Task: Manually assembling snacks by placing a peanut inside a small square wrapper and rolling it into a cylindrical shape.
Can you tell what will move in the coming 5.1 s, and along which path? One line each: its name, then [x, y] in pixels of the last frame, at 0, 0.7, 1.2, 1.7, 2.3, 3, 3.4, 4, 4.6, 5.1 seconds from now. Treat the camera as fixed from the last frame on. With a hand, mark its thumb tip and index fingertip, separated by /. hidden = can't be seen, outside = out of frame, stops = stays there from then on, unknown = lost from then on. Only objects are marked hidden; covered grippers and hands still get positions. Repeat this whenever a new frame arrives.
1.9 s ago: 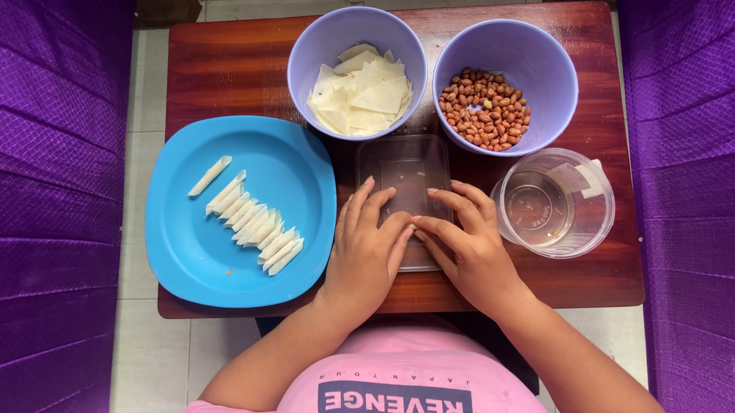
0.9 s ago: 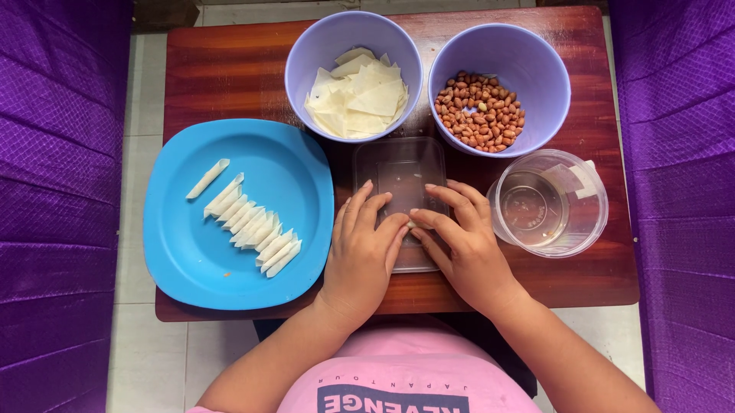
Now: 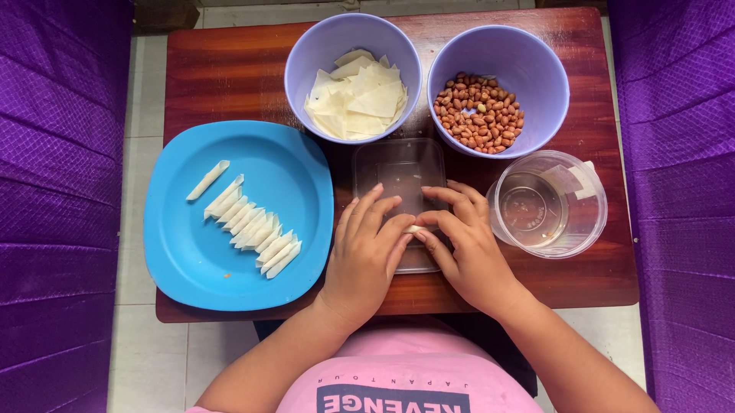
small square wrapper rolled into a snack: [413, 229] [412, 231] [421, 231] [418, 236] [351, 275] [180, 192] [207, 195] [210, 191] stops
left hand: [410, 234]/[411, 219] [416, 237]/[413, 227] [416, 236]/[419, 226] [417, 241]/[419, 229] [348, 283]/[340, 276] [181, 208]/[179, 205] [199, 201]/[199, 201] [206, 203]/[202, 197] [194, 196]/[197, 184] [196, 198]/[189, 184]
right hand: [418, 231]/[417, 225] [423, 238]/[421, 226] [429, 234]/[427, 226] [425, 238]/[423, 233] [371, 275]/[357, 265] [193, 198]/[189, 193] [211, 197]/[210, 189] [216, 189]/[208, 184] [218, 183]/[214, 181] [218, 193]/[207, 185]

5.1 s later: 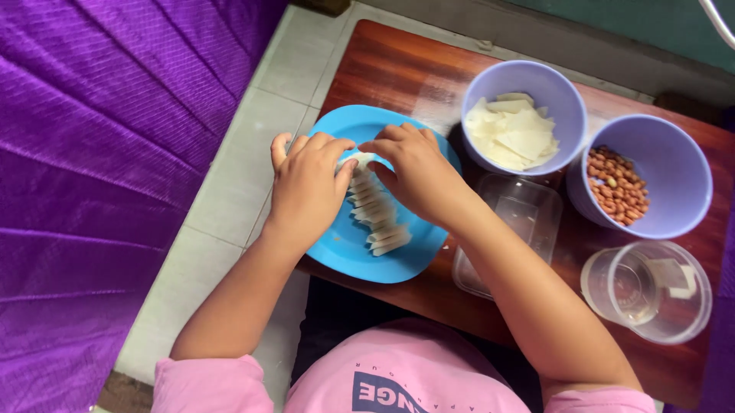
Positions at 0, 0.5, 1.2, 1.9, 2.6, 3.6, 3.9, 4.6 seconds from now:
small square pastry wrapper: hidden hidden hidden hidden [512, 118] [582, 234] [553, 275] [521, 263]
left hand: [351, 163]/[350, 149] [476, 156]/[480, 140] [477, 134]/[491, 137] [478, 131]/[488, 138] [491, 127]/[505, 112] [569, 236]/[585, 231] [544, 266]/[554, 258] [506, 264]/[511, 250]
right hand: [373, 167]/[365, 157] [583, 183]/[568, 171] [543, 139]/[552, 152] [539, 144]/[541, 150] [562, 121]/[541, 117] [591, 245]/[593, 234] [551, 292]/[565, 255] [531, 285]/[533, 271]

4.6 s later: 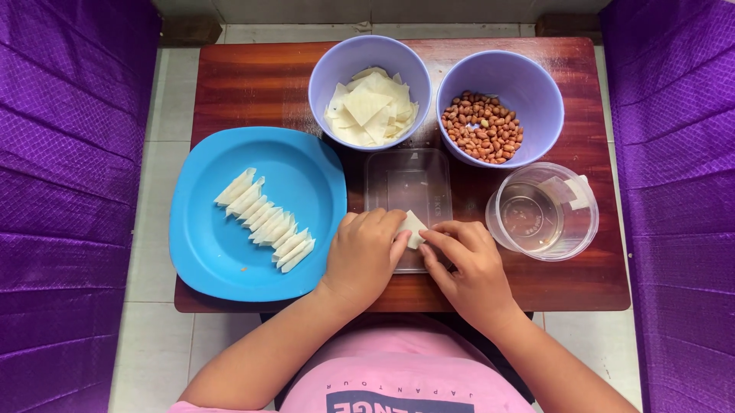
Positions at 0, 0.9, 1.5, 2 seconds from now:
left hand: [404, 234]/[403, 219] [456, 188]/[459, 176] [460, 138]/[461, 136] [459, 133]/[465, 139]
right hand: [425, 247]/[421, 233] [519, 176]/[518, 160] [492, 153]/[496, 147] [489, 144]/[483, 142]

